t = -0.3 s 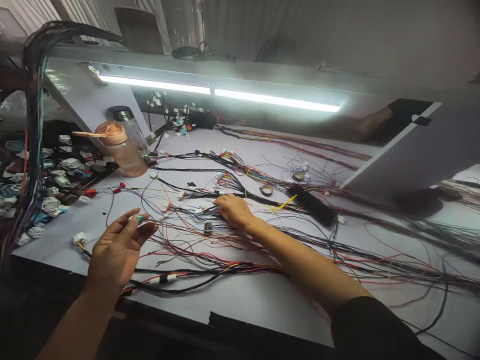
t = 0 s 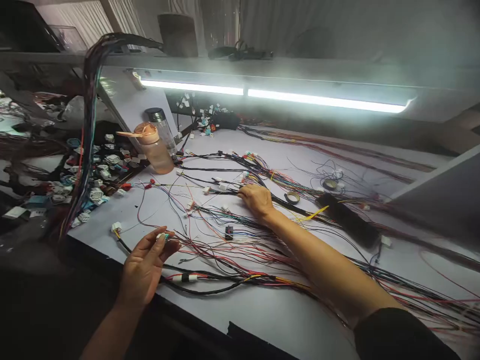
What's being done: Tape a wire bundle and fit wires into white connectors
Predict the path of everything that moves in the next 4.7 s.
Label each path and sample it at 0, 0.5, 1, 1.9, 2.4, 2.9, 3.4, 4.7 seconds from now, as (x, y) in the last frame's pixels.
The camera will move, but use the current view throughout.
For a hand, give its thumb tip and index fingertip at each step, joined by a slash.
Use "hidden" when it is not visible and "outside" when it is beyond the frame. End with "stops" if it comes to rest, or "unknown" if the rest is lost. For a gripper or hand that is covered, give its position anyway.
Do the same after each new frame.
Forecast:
thin wire bunch with teal connector: (176, 241) (181, 231) (205, 193) (238, 200) (213, 210) (214, 202) stops
black branched harness with white connectors and yellow tie: (251, 192) (253, 182) (266, 187) (266, 187) (266, 187) (266, 187) (263, 185) (262, 189)
left hand: (165, 238)/(165, 230) (171, 226)/(170, 220) (194, 186)/(193, 181) (221, 215)/(221, 205) (215, 218)/(217, 214) (213, 219)/(217, 215) stops
right hand: (239, 196)/(239, 196) (242, 180)/(244, 181) (253, 209)/(249, 207) (256, 222)/(255, 223) (245, 239)/(240, 236) (252, 197)/(249, 192) (245, 188)/(246, 185) (240, 197)/(243, 198)

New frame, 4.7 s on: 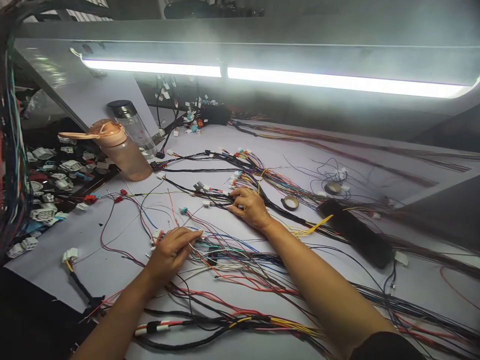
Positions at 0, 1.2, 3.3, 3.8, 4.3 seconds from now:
right hand: (229, 208)/(233, 209) (237, 195)/(234, 194) unknown

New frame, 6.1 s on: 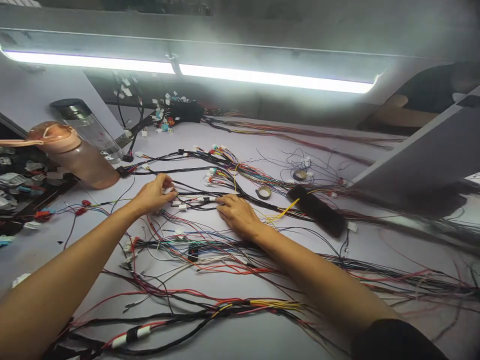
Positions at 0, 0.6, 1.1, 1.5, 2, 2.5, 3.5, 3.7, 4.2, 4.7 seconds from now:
single thin wire: hidden hidden hidden hidden hidden hidden (199, 200) (181, 205) (213, 165) (117, 215)
left hand: (176, 191)/(173, 182) (170, 207)/(171, 205) (172, 204)/(177, 189) (171, 201)/(181, 187) (173, 196)/(176, 187) (183, 210)/(184, 202) (177, 212)/(176, 207) (171, 207)/(166, 211) (201, 168)/(198, 177) (95, 192)/(88, 206)
right hand: (221, 213)/(217, 212) (224, 192)/(221, 193) (224, 191)/(224, 192) (225, 188)/(221, 189) (229, 183)/(225, 182) (218, 191)/(219, 191) (248, 195)/(242, 187) (246, 194)/(240, 185) (244, 193)/(241, 186) (238, 192)/(234, 185)

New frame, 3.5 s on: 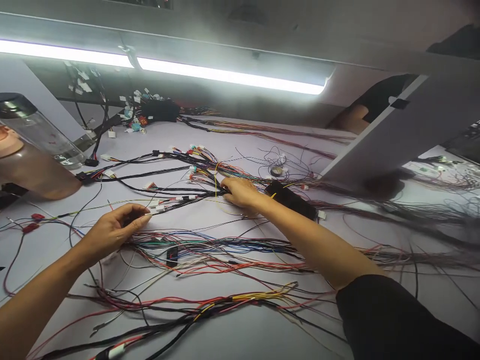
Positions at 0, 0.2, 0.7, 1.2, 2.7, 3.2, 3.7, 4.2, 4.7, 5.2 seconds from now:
black taped harness with red and yellow wires: (193, 314) (193, 314) (193, 314) (193, 314) (190, 330) (194, 324) (185, 325) (181, 328) (185, 325) (182, 327)
single thin wire: (176, 204) (156, 211) (189, 166) (76, 230) hidden hidden hidden hidden hidden hidden
left hand: (151, 219)/(150, 214) (143, 214)/(139, 219) (175, 171)/(173, 180) (45, 206)/(35, 222) outside outside outside (167, 356)/(180, 318) (118, 343)/(122, 310) (101, 322)/(104, 295)
right hand: (227, 194)/(221, 187) (225, 194)/(220, 185) (224, 193)/(221, 186) (217, 192)/(213, 186) (199, 332)/(192, 313) (196, 332)/(192, 324) (192, 336)/(190, 333) (194, 324)/(190, 327) stops

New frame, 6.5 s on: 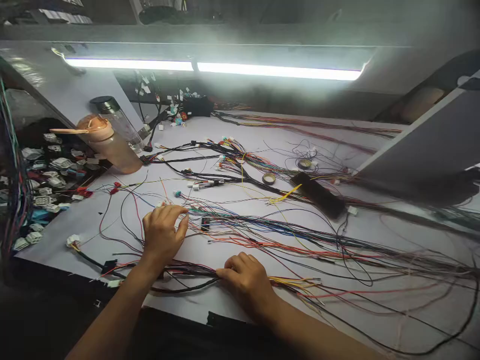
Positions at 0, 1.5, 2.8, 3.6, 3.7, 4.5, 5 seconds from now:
black taped harness with red and yellow wires: (212, 275) (210, 271) (222, 275) stops
left hand: (187, 214)/(188, 211) (189, 206)/(192, 200) (191, 211)/(195, 204) (188, 205)/(190, 197) (188, 206)/(190, 195) (201, 222)/(210, 212) (202, 221)/(204, 211)
right hand: (222, 271)/(218, 273) (213, 267)/(218, 268) (227, 169)/(225, 165) (200, 210)/(198, 198) (202, 208)/(199, 199) (213, 208)/(206, 203) (213, 192)/(210, 190)

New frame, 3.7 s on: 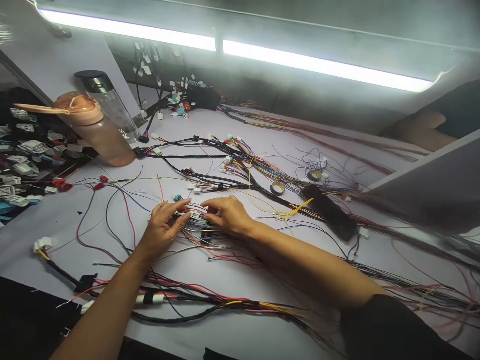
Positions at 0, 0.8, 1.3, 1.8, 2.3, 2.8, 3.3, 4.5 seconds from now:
left hand: (188, 216)/(190, 201) (203, 236)/(214, 226) (202, 232)/(205, 222) (202, 233)/(201, 225) (203, 233)/(201, 226) (203, 234)/(202, 226) (197, 219)/(193, 201) (183, 195)/(182, 188)
right hand: (204, 217)/(200, 207) (217, 219)/(208, 213) (217, 200)/(214, 197) (210, 201)/(206, 196) (231, 194)/(228, 186) (207, 195)/(208, 191) (208, 202)/(211, 200) (211, 199)/(212, 197)

